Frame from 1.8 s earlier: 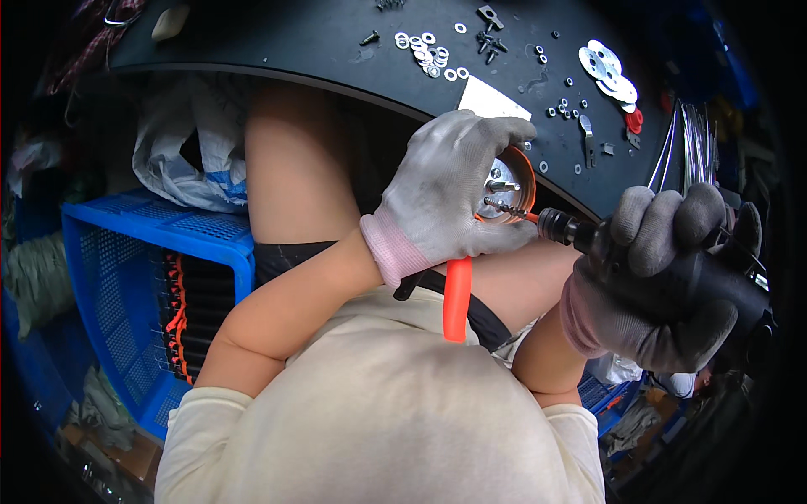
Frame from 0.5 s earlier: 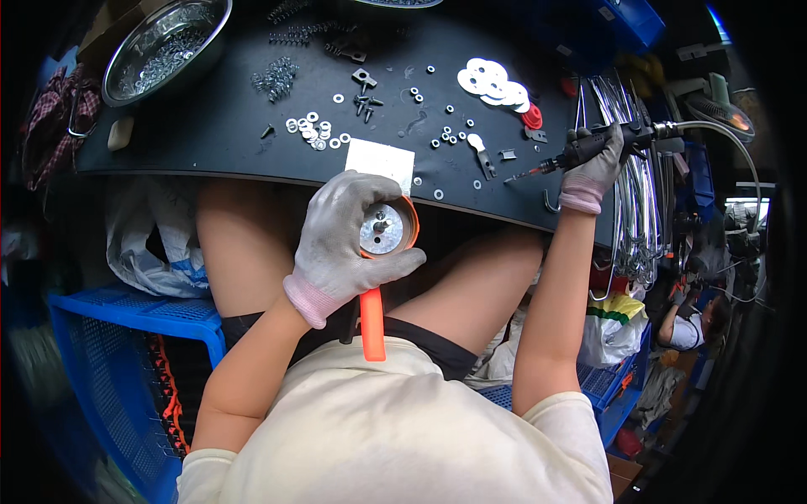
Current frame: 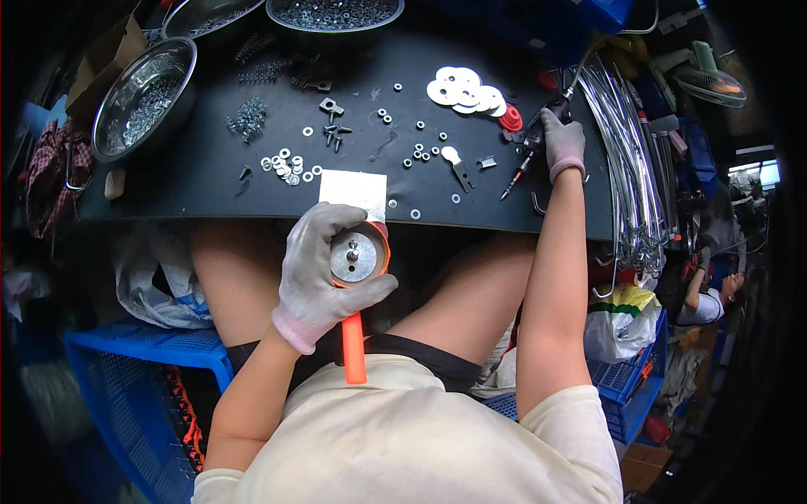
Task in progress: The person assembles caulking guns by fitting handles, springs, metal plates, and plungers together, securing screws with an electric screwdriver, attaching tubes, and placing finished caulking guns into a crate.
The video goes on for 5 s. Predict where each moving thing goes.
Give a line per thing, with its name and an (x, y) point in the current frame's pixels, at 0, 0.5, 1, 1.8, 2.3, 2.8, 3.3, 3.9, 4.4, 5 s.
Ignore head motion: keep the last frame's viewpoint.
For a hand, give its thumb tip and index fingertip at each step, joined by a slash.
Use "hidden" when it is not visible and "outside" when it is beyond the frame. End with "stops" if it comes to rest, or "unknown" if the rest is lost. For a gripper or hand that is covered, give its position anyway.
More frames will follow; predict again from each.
black electric screwdriver: (545, 126) (517, 130) (438, 144) (525, 139) (542, 140) (630, 181) (658, 314) (635, 323) (632, 349) (600, 356)
caulking gun frame with orange cup and rod: (356, 262) (352, 261) (355, 270) (356, 265) (346, 260) (419, 285) stops
flat metal wrench: (456, 166) (430, 144) (361, 240) (450, 189) (487, 169) stops
small screw: hidden hidden hidden hidden (521, 204) (521, 204) (521, 204) (502, 245) (460, 326) (402, 301)
left hand: (386, 285)/(355, 225) (394, 289)/(348, 212) (392, 282)/(349, 219) (390, 287)/(350, 223) (374, 278)/(334, 214) (458, 300)/(479, 205) (603, 330)/(577, 330) (515, 201)/(517, 195) (448, 331)/(442, 305) (383, 302)/(386, 284)
right hand: (542, 113)/(567, 126) (447, 151)/(444, 152) (362, 235)/(336, 219) (512, 139)/(514, 133) (523, 117)/(547, 135) (662, 199)/(630, 150) (663, 343)/(684, 273) (671, 332)/(686, 286) (689, 374)/(699, 326) (674, 410)/(684, 328)

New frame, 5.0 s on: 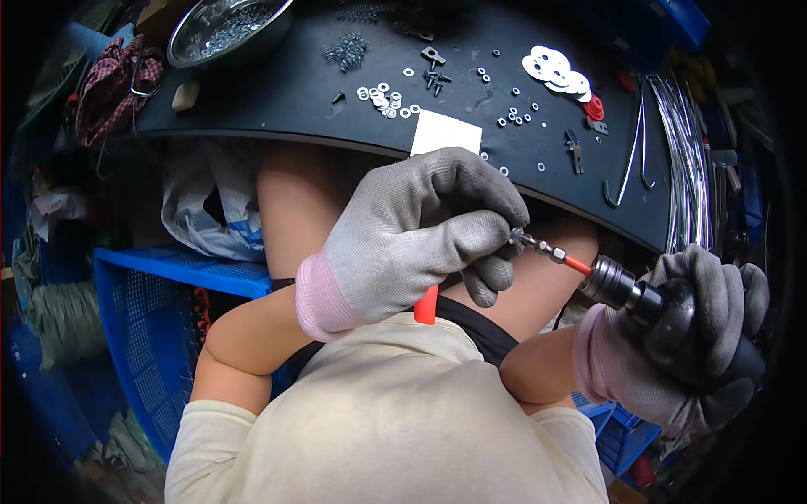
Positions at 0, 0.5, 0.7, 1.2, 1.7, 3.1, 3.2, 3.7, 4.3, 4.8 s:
black electric screwdriver: (681, 321) (642, 282) (609, 229) (508, 162) (545, 148) (648, 182) stops
caulking gun frame with orange cup and rod: (426, 300) (426, 300) (449, 200) stops
small screw: (516, 236) (476, 215) (454, 213) (431, 203) hidden hidden hidden hidden hidden hidden
red plunger disc: hidden hidden hidden hidden hidden hidden hidden (631, 83) (601, 113) (520, 159)
left hand: (506, 228)/(504, 216) (508, 270)/(490, 136) (478, 235)/(456, 131) (480, 228)/(461, 145) (479, 222)/(463, 158) (359, 105)/(362, 98) (358, 103)/(361, 96) (433, 182)/(446, 171) (437, 194)/(450, 176) (427, 232)/(439, 203)
right hand: (730, 385)/(741, 314) (700, 322)/(701, 274) (691, 269)/(647, 178) (677, 190)/(577, 160) (612, 115)/(573, 59) (613, 108)/(625, 93) (573, 73)/(574, 61) (624, 91)/(618, 89) (598, 125)/(608, 112) (519, 187)/(539, 138)

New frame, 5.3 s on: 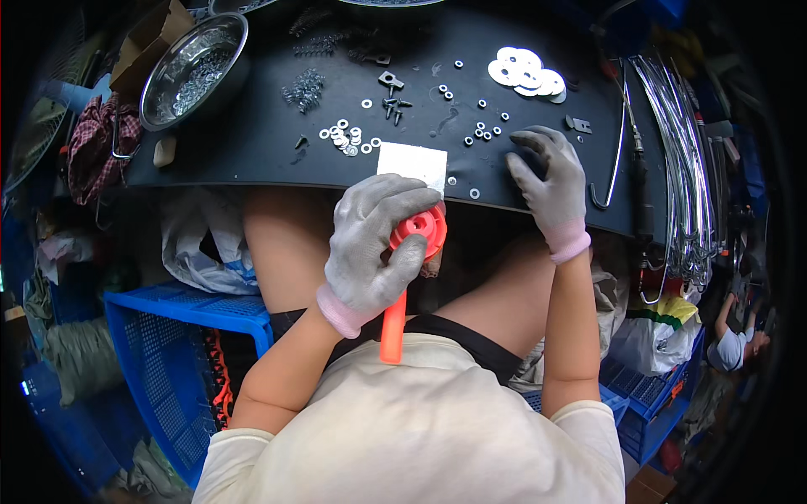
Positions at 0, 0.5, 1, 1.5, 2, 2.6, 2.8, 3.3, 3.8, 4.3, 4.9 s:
caulking gun frame with orange cup and rod: (411, 252) (412, 249) (407, 252) (406, 253) (403, 253) (408, 250) (413, 251) (419, 256) (411, 265) (680, 487) (710, 410)
small metal nut: hidden hidden (426, 226) (420, 226) (426, 224) (431, 222) (434, 223) (441, 233) (416, 245) hidden hidden
left hand: (415, 244)/(431, 204) (425, 256)/(420, 203) (431, 264)/(427, 201) (435, 252)/(423, 198) (436, 253)/(420, 204) (443, 264)/(403, 162) (445, 269)/(401, 154) (449, 274)/(421, 181) (435, 279)/(406, 203) (471, 339)/(456, 331) (459, 395)/(433, 402)
right hand: (514, 158)/(520, 140) (482, 140)/(486, 133) (446, 247)/(429, 228) (447, 246)/(428, 210) (438, 235)/(424, 208) (444, 237)/(421, 197) (446, 263)/(437, 200) (511, 245)/(503, 250) (394, 307)/(423, 264) (660, 480)/(666, 462) (666, 390)/(696, 389)

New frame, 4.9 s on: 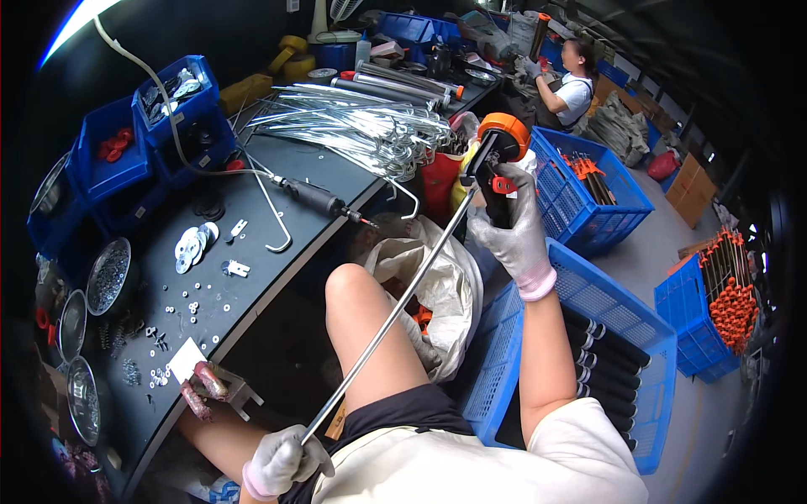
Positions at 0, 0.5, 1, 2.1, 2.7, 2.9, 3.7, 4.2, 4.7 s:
caulking gun frame with orange cup and rod: (494, 154) (316, 366) (406, 387) (361, 369) (252, 430) (260, 423) (259, 455) (277, 391) (284, 387)
red plunger disc: hidden (477, 111) (630, 286) (539, 253) (440, 146) (421, 175) hidden hidden hidden
black tube with threaded ends: hidden hidden hidden (644, 369) (563, 196) (536, 177) (489, 212) (324, 309) (365, 285)
left hand: (264, 438)/(307, 459) (263, 421)/(304, 422) (346, 390)/(345, 408) (304, 396)/(297, 418) (204, 462)/(231, 472) (206, 459)/(234, 471) (203, 484)/(220, 494) (272, 443)/(252, 430) (310, 372)/(248, 314)
right hand: (471, 220)/(493, 171) (443, 325)/(459, 268) (623, 300)/(605, 305) (711, 362)/(707, 362) (657, 205)/(647, 200) (630, 176)/(618, 170) (555, 124)/(531, 123) (295, 389)/(255, 338) (288, 377)/(274, 348)

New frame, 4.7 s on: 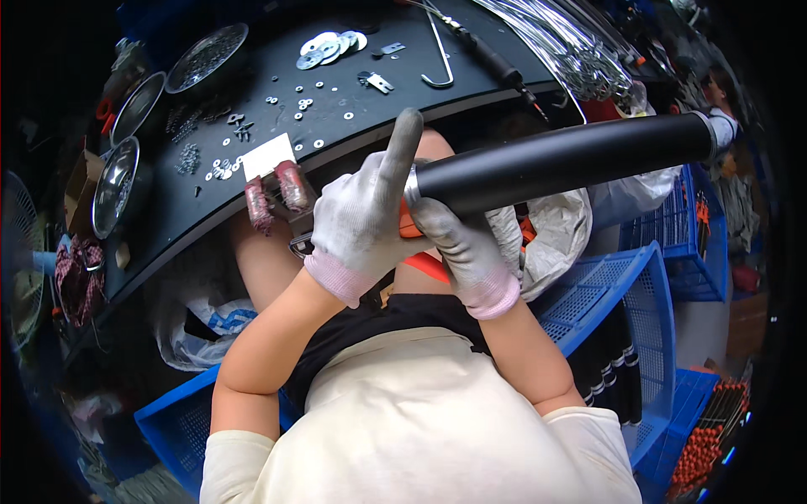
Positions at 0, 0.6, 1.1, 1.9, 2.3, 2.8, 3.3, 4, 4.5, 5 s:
caulking gun frame with orange cup and rod: (397, 224) (249, 318) (246, 318) (179, 334) (174, 338) (159, 343) (183, 374) (203, 451) (239, 474) (265, 484)
black tube with threaded ends: (561, 159) (379, 141) (376, 180) (363, 246) (360, 261) (356, 288) (347, 291) (205, 329) (226, 377) (301, 434)
orange end cap ring: hidden hidden (492, 232) (546, 185) (513, 175) (534, 242) (436, 228) (189, 231) (201, 346) (306, 446)
left hand: (427, 222)/(414, 114) (282, 303)/(259, 240) (277, 309)/(256, 255) (204, 325)/(186, 280) (194, 333)/(175, 290) (185, 355)/(178, 303) (203, 383)/(193, 330) (208, 456)/(171, 431) (225, 476)/(207, 482) (269, 476)/(272, 467)
right hand: (414, 214)/(404, 175) (520, 235)/(521, 232) (509, 218)/(499, 201) (541, 216)/(521, 135) (537, 177)/(491, 151) (512, 291)/(523, 220) (476, 291)/(414, 111) (200, 193)/(182, 164) (220, 359)/(193, 319) (313, 440)/(287, 445)

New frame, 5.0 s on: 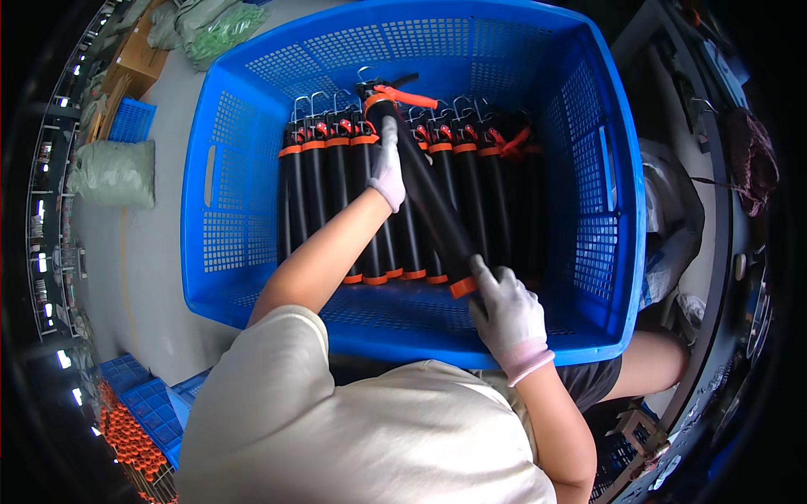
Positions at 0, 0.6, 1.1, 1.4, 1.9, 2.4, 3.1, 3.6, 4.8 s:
caulking gun frame with orange cup and rod: (378, 98) (397, 132) hidden hidden hidden hidden hidden hidden hidden
black tube with threaded ends: (426, 192) (397, 214) hidden hidden hidden hidden hidden hidden hidden
black gun handle with orange trigger: hidden hidden hidden hidden hidden (687, 246) (708, 246) (737, 381) (695, 400)
left hand: (402, 129)/(408, 136) (403, 195)/(399, 167) (627, 219)/(624, 222) (627, 239)/(630, 237) (624, 210)/(628, 204) (703, 223)/(701, 216) (716, 188)/(715, 175) unknown
right hand: (473, 307)/(482, 263) (478, 444)/(452, 434) (662, 498)/(680, 487) (623, 491)/(640, 480) outside outside unknown

